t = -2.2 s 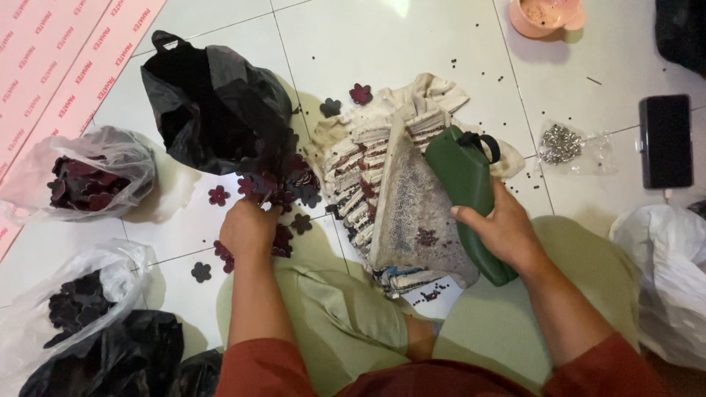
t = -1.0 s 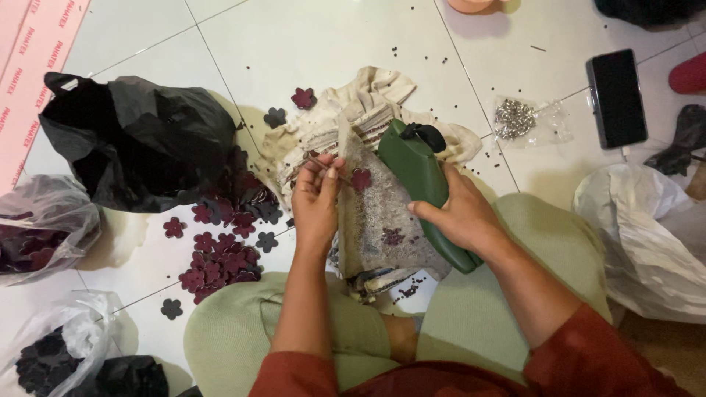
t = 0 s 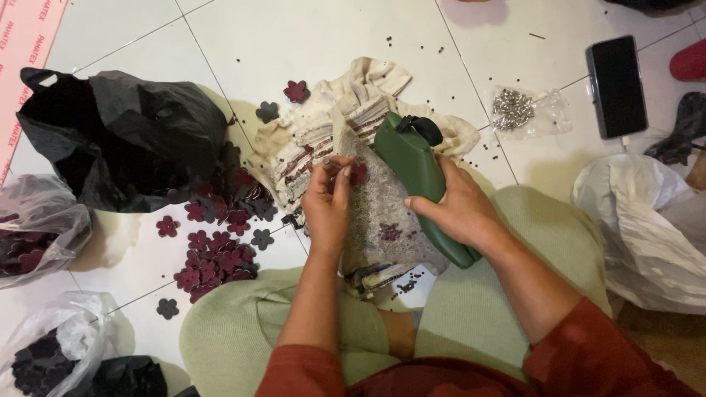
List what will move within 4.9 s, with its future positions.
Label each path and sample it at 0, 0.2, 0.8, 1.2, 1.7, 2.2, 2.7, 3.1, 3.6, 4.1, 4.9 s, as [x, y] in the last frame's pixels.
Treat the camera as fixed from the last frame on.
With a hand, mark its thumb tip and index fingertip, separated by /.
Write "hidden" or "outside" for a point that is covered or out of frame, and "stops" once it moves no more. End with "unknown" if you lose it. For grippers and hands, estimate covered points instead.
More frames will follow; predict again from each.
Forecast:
green shoe last: [421, 183] [421, 183] [603, 224] [394, 201] [589, 267] [561, 148] [495, 159] [427, 186] [418, 207] [430, 186] [429, 184]
thin metal hole punch: [336, 168] [349, 166] hidden hidden hidden hidden hidden hidden [311, 159] [339, 170] [233, 203]
left hand: [348, 168]/[348, 162] [353, 175]/[354, 165] [361, 179]/[360, 164] [365, 182]/[364, 170] [369, 173]/[365, 159] [370, 174]/[365, 159] [369, 176]/[366, 162] [364, 175]/[361, 160] [318, 164]/[325, 153] [341, 177]/[333, 167] [244, 216]/[225, 204]
right hand: [410, 205]/[438, 154] [409, 206]/[435, 155] [445, 292]/[463, 208] [388, 235]/[416, 168] [527, 257]/[526, 166] [466, 262]/[486, 174] [444, 250]/[467, 189] [417, 223]/[443, 169] [413, 232]/[439, 171] [423, 207]/[452, 154] [419, 203]/[440, 154]

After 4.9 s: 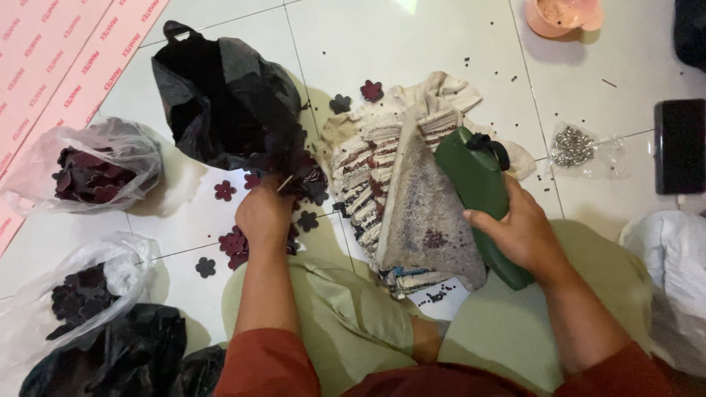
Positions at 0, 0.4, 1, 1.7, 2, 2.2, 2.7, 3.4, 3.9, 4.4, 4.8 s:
green shoe last: [481, 201] [476, 199] [473, 201] [472, 201] [471, 201] [471, 201] [473, 199] [446, 208] [657, 265] [561, 184] [465, 208]
thin metal hole punch: [285, 183] [280, 182] [385, 156] [385, 167] [388, 168] [392, 170] [409, 176] hidden hidden hidden hidden
left hand: [293, 197]/[277, 182] [295, 191]/[284, 188] [398, 166]/[390, 160] [394, 174]/[395, 167] [396, 175]/[398, 168] [402, 175]/[404, 169] [411, 184]/[414, 172] [416, 192]/[418, 180] [422, 184]/[424, 170] [421, 187]/[421, 170] [418, 189]/[417, 181]
right hand: [469, 217]/[496, 175] [463, 217]/[499, 171] [462, 220]/[501, 172] [461, 219]/[499, 172] [461, 220]/[500, 173] [461, 220]/[500, 172] [464, 219]/[505, 171] [437, 234]/[473, 173] [532, 280]/[583, 201] [506, 261]/[533, 202] [454, 237]/[478, 182]

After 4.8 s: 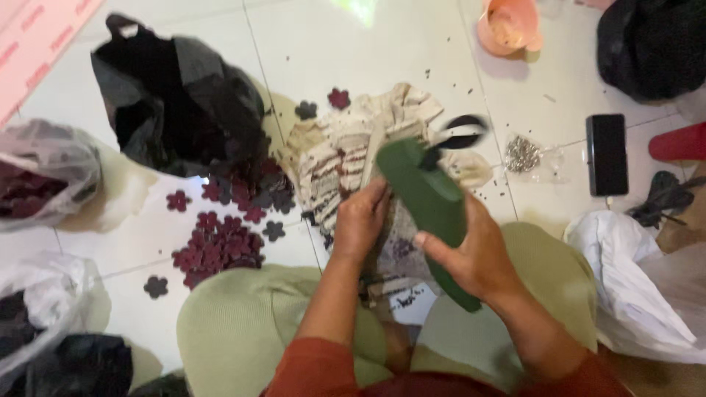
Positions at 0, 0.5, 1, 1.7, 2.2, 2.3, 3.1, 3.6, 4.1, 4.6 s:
green shoe last: [432, 213] [432, 230] [452, 210] [447, 209] [447, 209] [446, 209] [439, 209] stops
thin metal hole punch: hidden [339, 165] [371, 185] [285, 184] [230, 184] [232, 186] [367, 188] [331, 169] [357, 177] [362, 177]
left hand: [385, 195]/[384, 187] [355, 174]/[360, 163] [371, 192]/[367, 181] [246, 204]/[225, 197] [245, 188]/[225, 188] [249, 191]/[225, 195] [385, 204]/[363, 200] [343, 176]/[344, 169] [370, 182]/[369, 175] [373, 182]/[376, 175]
right hand: [423, 242]/[444, 188] [425, 251]/[450, 200] [441, 222]/[453, 190] [437, 220]/[449, 192] [435, 218]/[448, 187] [435, 218]/[447, 188] [432, 221]/[447, 187] stops

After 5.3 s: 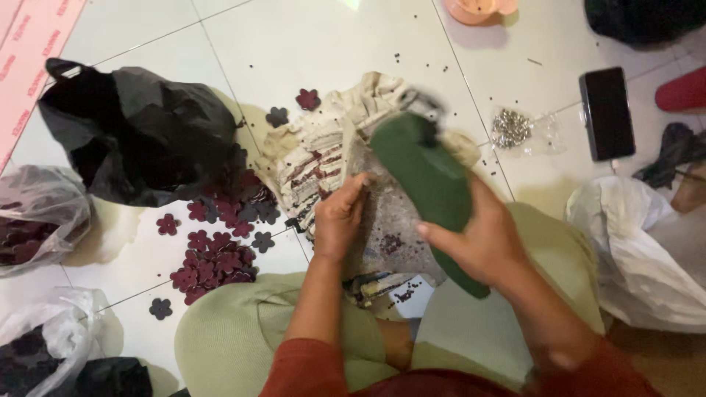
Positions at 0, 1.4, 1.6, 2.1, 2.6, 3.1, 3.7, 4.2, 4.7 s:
green shoe last: [432, 193] [418, 191] [556, 239] [427, 213] [413, 210] [408, 227] [433, 204] [432, 199] [432, 197]
thin metal hole punch: hidden hidden hidden hidden [342, 168] [339, 170] [355, 185] [217, 224] [268, 207]
left hand: [365, 190]/[367, 177] [373, 191]/[376, 177] [372, 190]/[374, 172] [368, 182]/[365, 163] [353, 177]/[352, 161] [349, 177]/[350, 165] [361, 190]/[357, 179] [231, 225]/[217, 223] [227, 213]/[209, 222]
right hand: [429, 235]/[453, 179] [424, 239]/[443, 184] [472, 287]/[491, 199] [418, 239]/[445, 180] [414, 247]/[434, 182] [405, 257]/[424, 189] [423, 218]/[437, 181] [419, 212]/[435, 172] [417, 212]/[437, 170]

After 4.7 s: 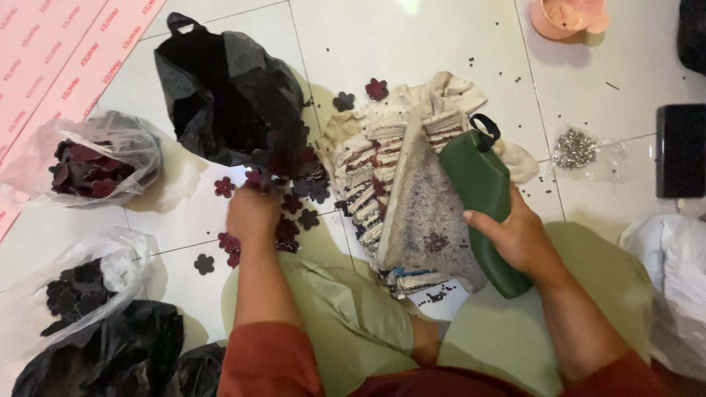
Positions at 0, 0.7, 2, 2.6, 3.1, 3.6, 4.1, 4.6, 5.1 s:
green shoe last: [484, 204] [477, 206] [475, 206] [473, 202] [455, 209] [670, 256] [653, 177] [483, 219] [475, 221]
thin metal hole punch: [318, 187] [396, 174] [395, 169] [421, 176] hidden hidden hidden [424, 170] [393, 167]
left hand: [278, 186]/[259, 192] [417, 186]/[396, 184] [408, 172]/[408, 165] [422, 182]/[424, 171] [420, 190]/[421, 178] [423, 183]/[429, 168] [424, 186]/[430, 168] [421, 181]/[422, 166] [397, 175]/[395, 164]
right hand: [468, 216]/[492, 179] [465, 218]/[489, 186] [464, 220]/[493, 183] [466, 229]/[502, 186] [446, 243]/[483, 182] [541, 288]/[582, 188] [547, 261]/[580, 186] [467, 239]/[506, 184] [461, 238]/[493, 191]

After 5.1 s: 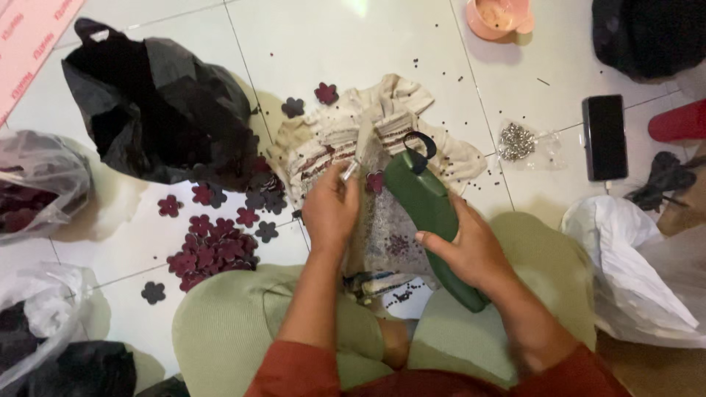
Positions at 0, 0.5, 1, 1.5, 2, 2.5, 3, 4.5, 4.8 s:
green shoe last: [432, 218] [437, 205] [436, 206] [433, 206] [431, 206] [430, 205] [429, 206] [424, 206] [591, 251]
thin metal hole punch: [349, 171] [303, 202] [279, 202] [254, 201] [351, 173] [337, 162] [345, 167] hidden hidden
left hand: [353, 179]/[351, 168] [304, 218]/[294, 215] [248, 217]/[228, 209] [269, 207]/[254, 206] [364, 181]/[348, 178] [351, 170]/[347, 161] [358, 172]/[356, 163] [377, 185]/[380, 173] [379, 182]/[382, 169]
right hand: [420, 236]/[447, 188] [425, 218]/[437, 184] [425, 218]/[438, 182] [421, 218]/[441, 180] [422, 222]/[441, 185] [421, 220]/[441, 181] [419, 222]/[442, 182] [421, 241]/[448, 184] [433, 280]/[480, 194]

